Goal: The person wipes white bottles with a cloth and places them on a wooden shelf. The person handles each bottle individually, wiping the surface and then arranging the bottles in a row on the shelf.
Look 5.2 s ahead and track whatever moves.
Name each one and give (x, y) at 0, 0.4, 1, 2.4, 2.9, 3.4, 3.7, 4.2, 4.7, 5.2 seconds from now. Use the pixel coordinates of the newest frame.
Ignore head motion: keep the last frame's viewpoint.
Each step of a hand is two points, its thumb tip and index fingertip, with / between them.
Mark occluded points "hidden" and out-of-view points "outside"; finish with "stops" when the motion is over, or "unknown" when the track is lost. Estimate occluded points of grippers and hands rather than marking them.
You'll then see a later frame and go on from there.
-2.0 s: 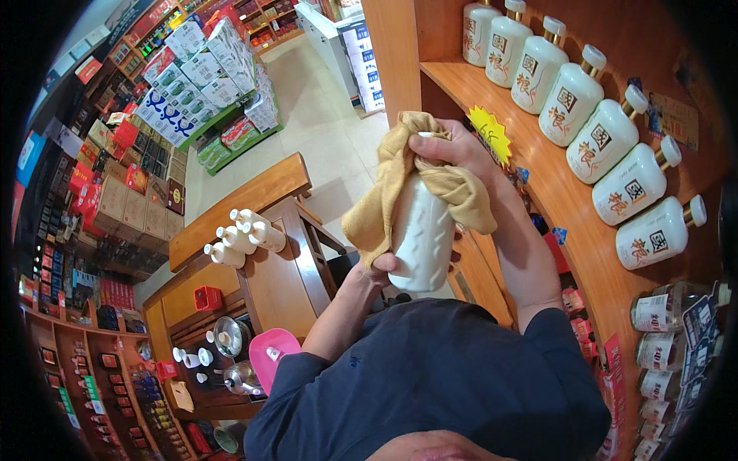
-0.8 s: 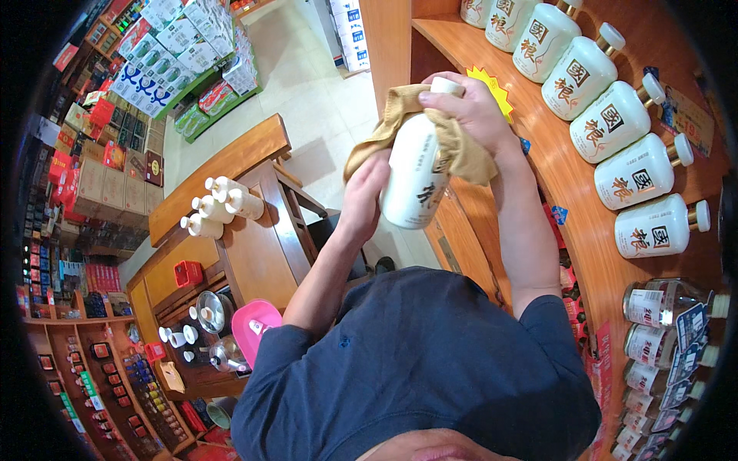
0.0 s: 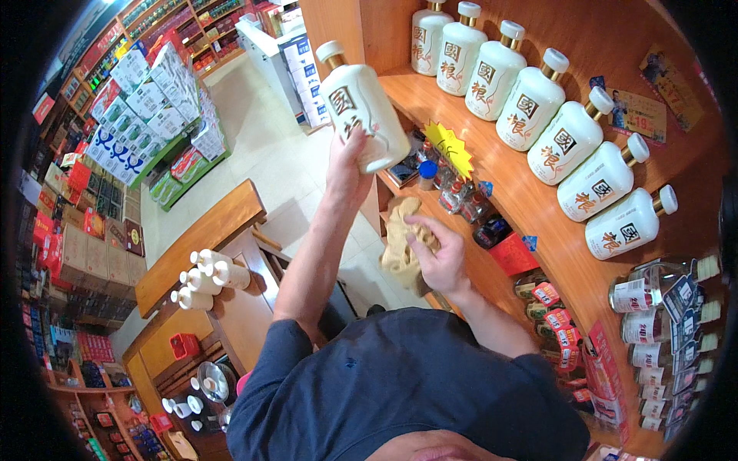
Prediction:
tan cloth: (404, 240) (433, 262) (436, 262) (364, 266) (342, 267) (381, 225) (372, 227) (387, 228) (397, 229) (397, 219)
white bottle with gold neck: (362, 115) (399, 53) stops
white bottle with gold neck: (232, 275) (232, 275) (232, 275) (230, 272) (309, 249) (378, 227) (405, 293) (393, 246) (387, 262) (392, 271)
left hand: (356, 127)/(365, 111) (422, 78)/(396, 44) (406, 72)/(378, 43) (248, 265)/(230, 272) (362, 268)/(347, 240) (395, 257)/(362, 215) (373, 306)/(423, 261) (407, 271)/(376, 225) (380, 268)/(365, 228) (412, 290)/(392, 241)
right hand: (409, 234)/(409, 216) (443, 250)/(444, 239) (448, 250)/(450, 238) (371, 237)/(359, 243) (325, 266)/(319, 236) (375, 200)/(373, 185) (395, 220)/(371, 183) (384, 192)/(387, 177) (410, 197)/(401, 211) (407, 183)/(405, 183)

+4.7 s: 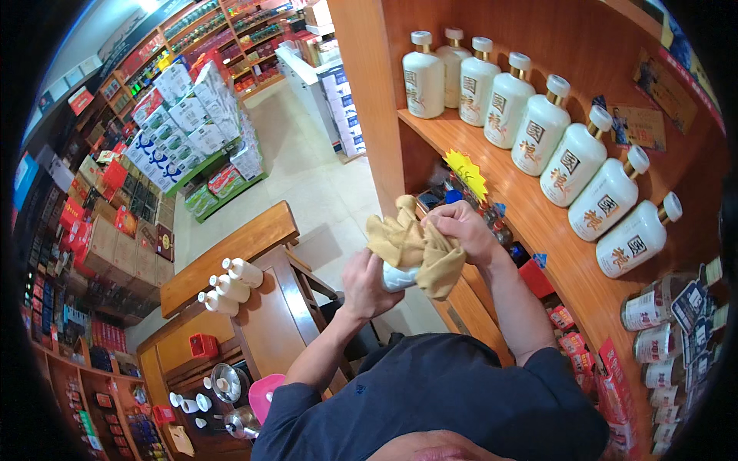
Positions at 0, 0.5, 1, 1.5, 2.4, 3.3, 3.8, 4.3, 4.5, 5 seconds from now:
tan cloth: (417, 245) (418, 237) (398, 216) (423, 287) (436, 254) (430, 252) (457, 294) (461, 288) (459, 282) (420, 285)
white bottle with gold neck: (404, 267) (399, 280) (414, 268) (384, 250) (409, 289) (386, 211) (434, 95) (445, 86) (446, 84) (444, 94)
left hand: (401, 284)/(390, 245) (429, 305)/(415, 259) (436, 306)/(421, 256) (367, 251)/(402, 242) (385, 271)/(424, 258) (345, 195)/(380, 177) (454, 100)/(431, 83) (472, 109)/(421, 81) (479, 107)/(415, 74) (477, 123)/(415, 87)
right hand: (431, 216)/(423, 229) (428, 204)/(427, 205) (434, 212)/(416, 204) (421, 314)/(423, 271) (421, 223)/(409, 211) (426, 264)/(421, 257) (466, 291)/(459, 296) (473, 281)/(469, 288) (472, 277)/(467, 281) (435, 277)/(430, 275)

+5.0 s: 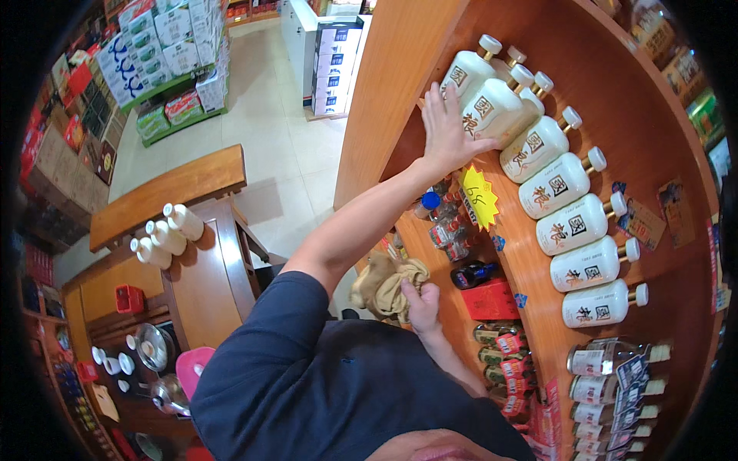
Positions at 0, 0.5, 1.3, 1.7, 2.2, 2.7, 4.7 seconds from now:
tan cloth: (385, 286) (381, 294) (341, 286) (337, 237) (373, 289) (403, 281) (422, 273)
white bottle with gold neck: (187, 222) (187, 222) (191, 222) (243, 232) (345, 282) (375, 272) (412, 295)
left hand: (495, 145)/(452, 84) (471, 154)/(449, 123) (187, 208)/(180, 205) (219, 220)/(214, 217) (368, 229)/(354, 202) (392, 327)/(368, 255) (467, 109)/(444, 86)
right hand: (402, 281)/(396, 278) (393, 284)/(386, 283) (358, 272)/(352, 271) (365, 233)/(346, 232) (375, 264)/(345, 265) (404, 267)/(396, 244) (421, 283)/(437, 268)

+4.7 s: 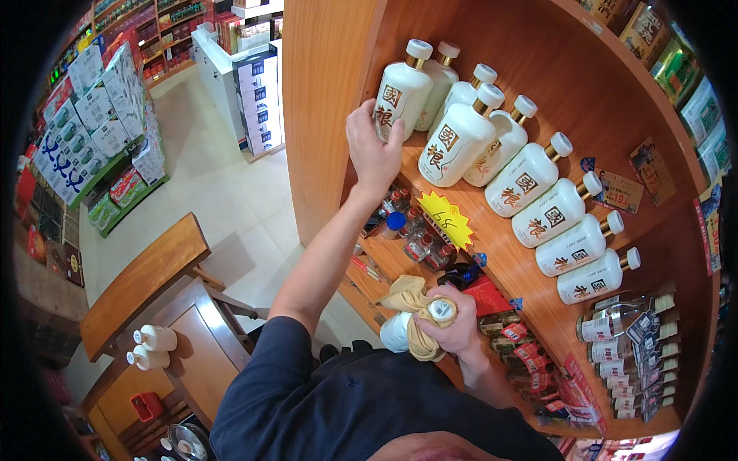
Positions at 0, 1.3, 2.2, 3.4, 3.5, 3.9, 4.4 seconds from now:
tan cloth: (413, 309) (402, 304) (401, 287) (476, 315) (492, 300) (524, 296) (518, 293)
white bottle with gold neck: (401, 97) (417, 111) stops
white bottle with gold neck: (409, 328) (395, 323) (385, 284) (455, 266) (465, 258) (487, 180) (492, 165)
left hand: (408, 126)/(378, 107) (391, 172)/(374, 151) (417, 329)/(380, 268) (469, 315)/(437, 246) (486, 300)/(461, 235) (501, 209)/(485, 160) (499, 194)/(485, 141)
right hand: (415, 319)/(425, 299) (405, 309)/(414, 289) (394, 278)/(401, 243) (442, 339)/(489, 270) (456, 318)/(508, 265) (533, 297)/(548, 280) (525, 298)/(541, 278)

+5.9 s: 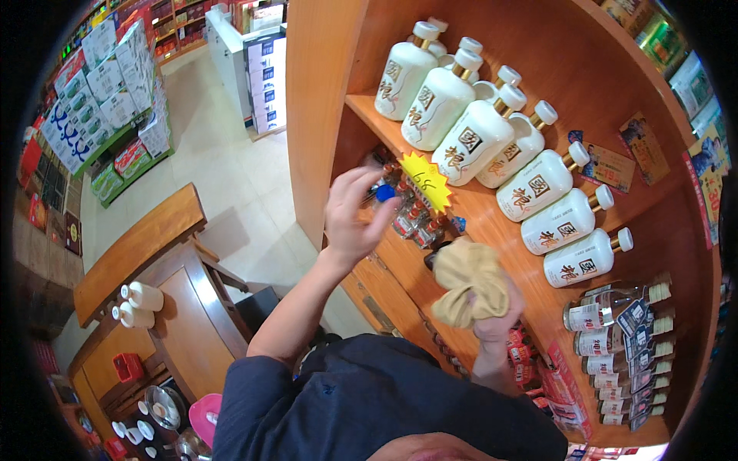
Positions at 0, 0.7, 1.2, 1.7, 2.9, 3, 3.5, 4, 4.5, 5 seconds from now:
tan cloth: (470, 284) (331, 273) (299, 288) (257, 322) (331, 270) (334, 269) (350, 256) (360, 250) (382, 264) (385, 245)
white bottle with gold neck: (136, 316) (129, 319) (132, 326) (212, 326) (344, 331) (332, 300) (351, 321) (372, 326) (341, 274) (376, 314)
left hand: (393, 204)/(378, 178) (151, 313)/(137, 328) (136, 316)/(128, 318) (204, 301)/(197, 291) (346, 344)/(350, 303) (354, 320)/(325, 283) (348, 333)/(347, 273) (355, 358)/(385, 284) (349, 302)/(326, 234) (335, 302)/(374, 270)
right hand: (469, 292)/(481, 266) (338, 251)/(324, 250) (298, 256)/(285, 261) (262, 321)/(246, 295) (346, 260)/(334, 238) (334, 256)/(335, 228) (354, 254)/(349, 221) (350, 245)/(340, 222) (360, 290)/(353, 263) (373, 251)/(366, 217)

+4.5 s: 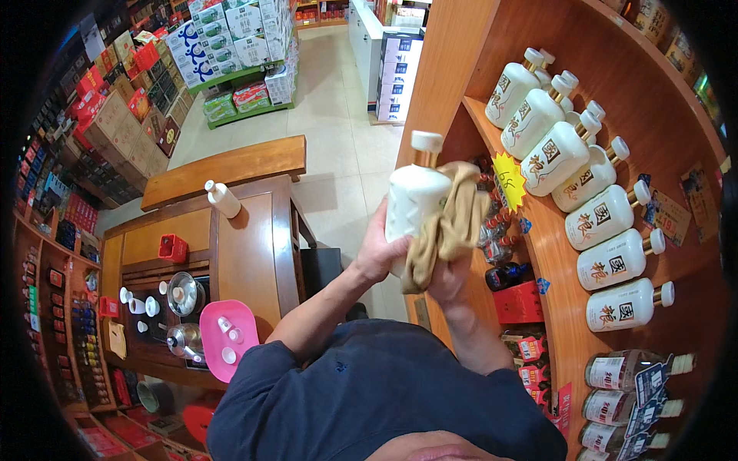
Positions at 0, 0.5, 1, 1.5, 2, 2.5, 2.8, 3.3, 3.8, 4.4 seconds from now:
tan cloth: (450, 225) (458, 207) (443, 203) (434, 258) (451, 239) (466, 262) (537, 284) (554, 326) (551, 324) (545, 327)
white bottle with gold neck: (415, 207) (427, 257) (423, 254) (423, 235) (431, 259) (447, 211) (540, 226) (577, 208) (579, 202) (576, 202)
left hand: (410, 237)/(413, 190) (398, 241)/(440, 240) (420, 246)/(427, 226) (403, 233)/(422, 229) (418, 258)/(422, 237) (426, 213)/(450, 215) (537, 274)/(541, 213) (572, 246)/(574, 178) (561, 229)/(568, 166) (499, 213)/(503, 183)
right hand: (423, 238)/(426, 216) (446, 206)/(451, 180) (454, 171)/(446, 166) (434, 232)/(436, 214) (447, 203)/(438, 200) (425, 268)/(452, 241) (494, 278)/(532, 267) (548, 330)/(575, 327) (544, 327)/(572, 322) (539, 334)/(567, 332)

